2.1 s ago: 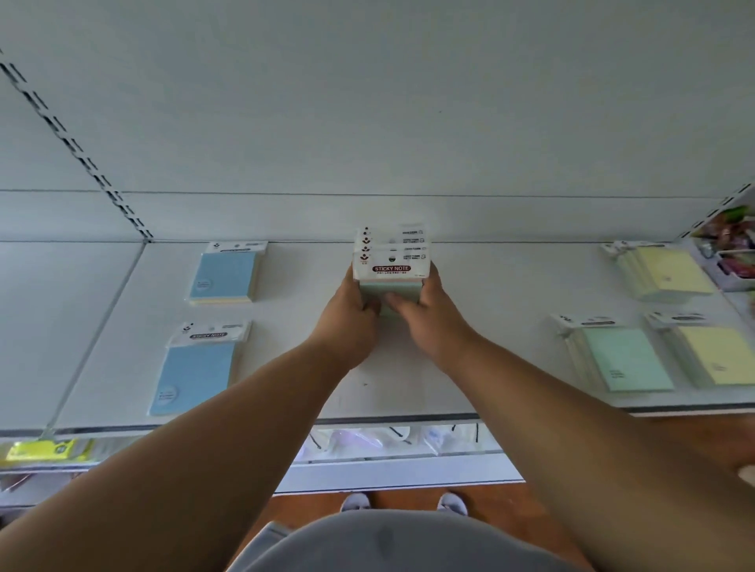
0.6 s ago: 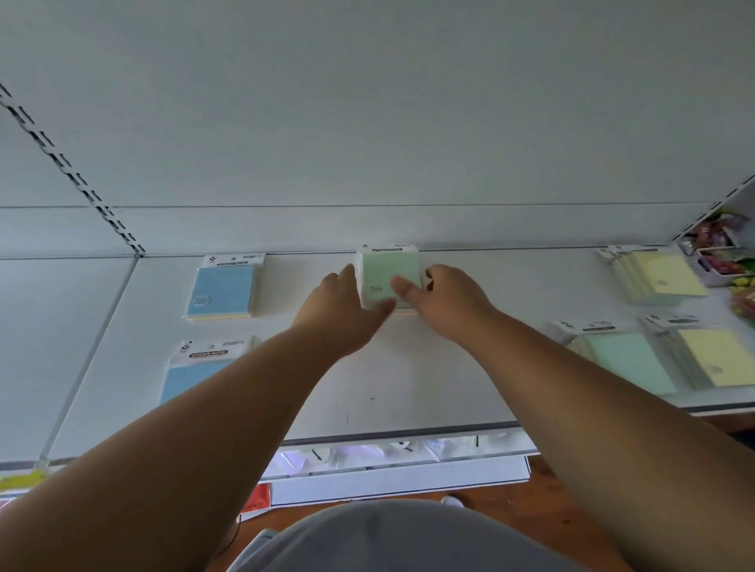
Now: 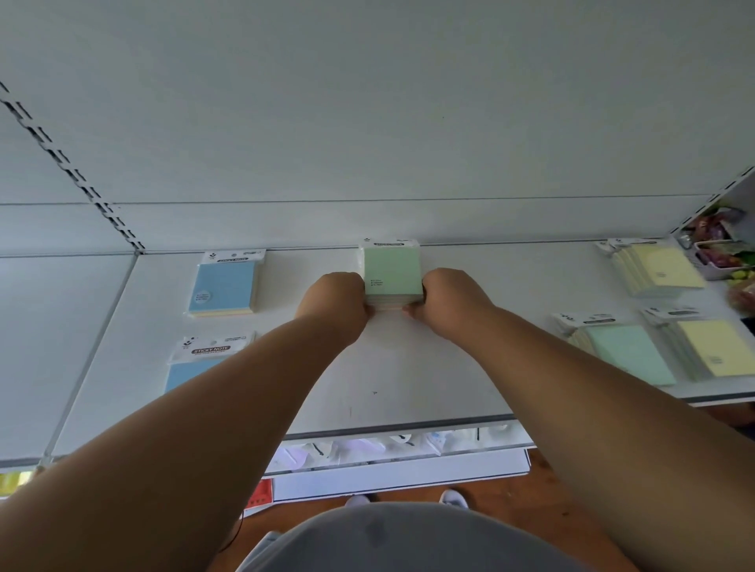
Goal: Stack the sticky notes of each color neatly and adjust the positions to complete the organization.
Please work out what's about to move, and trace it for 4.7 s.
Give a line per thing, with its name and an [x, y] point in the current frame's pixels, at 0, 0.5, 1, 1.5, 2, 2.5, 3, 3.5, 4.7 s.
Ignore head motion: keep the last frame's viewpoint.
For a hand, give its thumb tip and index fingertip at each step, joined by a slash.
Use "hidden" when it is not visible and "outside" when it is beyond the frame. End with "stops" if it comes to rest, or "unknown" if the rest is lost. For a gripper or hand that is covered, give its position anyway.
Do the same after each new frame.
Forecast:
green sticky note stack: [623, 351] [623, 351] [623, 351] [623, 351] [636, 355] [501, 335] [412, 362] [400, 376] [405, 367]
left hand: [357, 302]/[352, 308] [368, 296]/[357, 303] [386, 317]/[377, 311] [563, 345]/[548, 352] [596, 355]/[588, 366] [462, 356]/[453, 313] [373, 380]/[383, 338] [367, 368]/[364, 389] [386, 398]/[366, 385]
right hand: [406, 306]/[421, 303] [415, 302]/[433, 311] [449, 296]/[459, 300] [594, 318]/[593, 294] [619, 333]/[634, 339] [498, 340]/[508, 298] [419, 376]/[417, 344] [404, 349]/[417, 372] [412, 408]/[427, 374]

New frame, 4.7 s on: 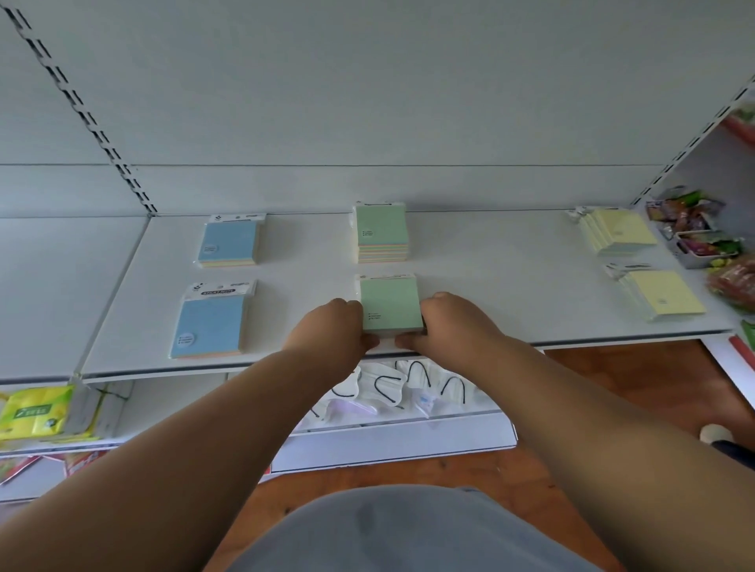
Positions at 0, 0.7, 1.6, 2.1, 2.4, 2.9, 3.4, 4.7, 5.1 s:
yellow sticky note stack: [617, 230] [617, 230] [617, 230] [611, 226] [573, 217] [545, 229] [544, 228] [553, 225] [556, 225]
left hand: [372, 331]/[354, 322] [370, 346]/[349, 322] [627, 252]/[603, 241] [603, 232]/[581, 246] [554, 235]/[546, 219] [525, 243]/[525, 230] [529, 249]/[521, 239] [529, 254]/[522, 257] [599, 281]/[584, 275]
right hand: [395, 339]/[409, 315] [411, 348]/[426, 338] [642, 228]/[636, 216] [630, 234]/[640, 234] [584, 231]/[581, 215] [569, 231]/[559, 218] [564, 220]/[561, 231] [566, 259]/[583, 248] [629, 248]/[628, 238]

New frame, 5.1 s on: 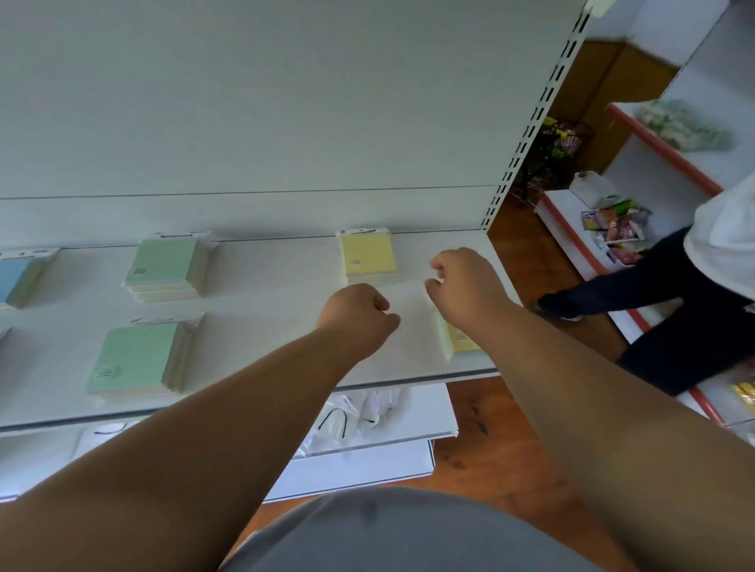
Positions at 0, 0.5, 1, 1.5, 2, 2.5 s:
yellow sticky note stack: [458, 339] [452, 326] [379, 313] [377, 320] [379, 333] [378, 332]
left hand: [395, 316]/[387, 308] [442, 335]/[426, 345] [367, 347]/[351, 306] [342, 346]/[343, 322] [340, 344]/[348, 349] [345, 341]/[350, 346]
right hand: [432, 278]/[440, 266] [459, 324]/[473, 324] [393, 329]/[398, 300] [393, 334]/[397, 310] [399, 327]/[407, 344] [400, 324]/[413, 339]

